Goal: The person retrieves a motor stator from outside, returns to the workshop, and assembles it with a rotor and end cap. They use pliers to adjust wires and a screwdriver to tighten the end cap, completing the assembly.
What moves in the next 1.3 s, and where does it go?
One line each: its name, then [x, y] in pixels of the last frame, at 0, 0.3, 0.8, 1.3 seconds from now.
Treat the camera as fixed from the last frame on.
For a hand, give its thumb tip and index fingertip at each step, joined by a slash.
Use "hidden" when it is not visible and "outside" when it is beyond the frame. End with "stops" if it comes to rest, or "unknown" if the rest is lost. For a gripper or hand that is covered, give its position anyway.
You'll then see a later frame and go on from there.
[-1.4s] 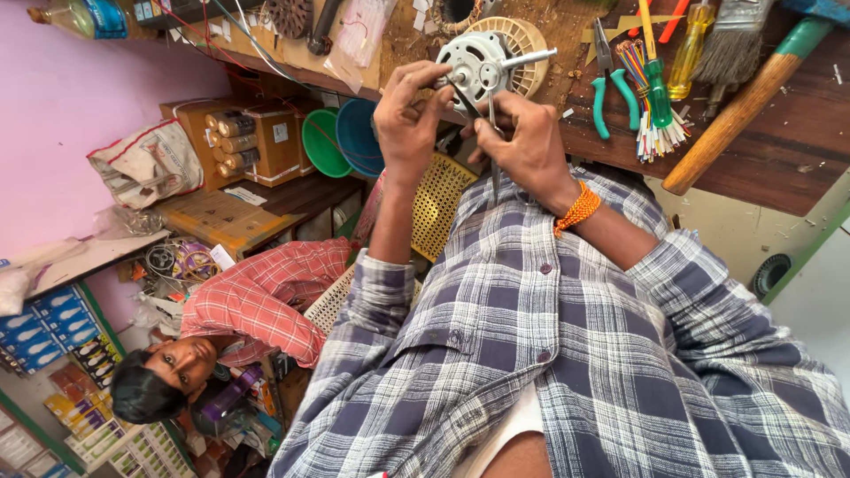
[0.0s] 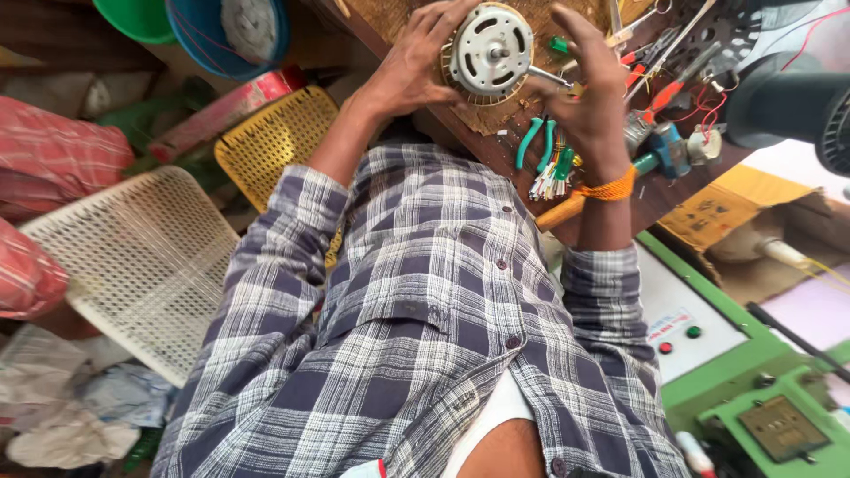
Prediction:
electric motor assembly with metal end caps: [489, 53] [499, 55] [514, 54] [512, 56]
left hand: [464, 118]/[475, 0] [498, 93]/outside [492, 77]/[495, 32] unknown
right hand: [534, 83]/[567, 16] [482, 102]/[510, 4] [504, 92]/[529, 17] [502, 91]/[535, 12]

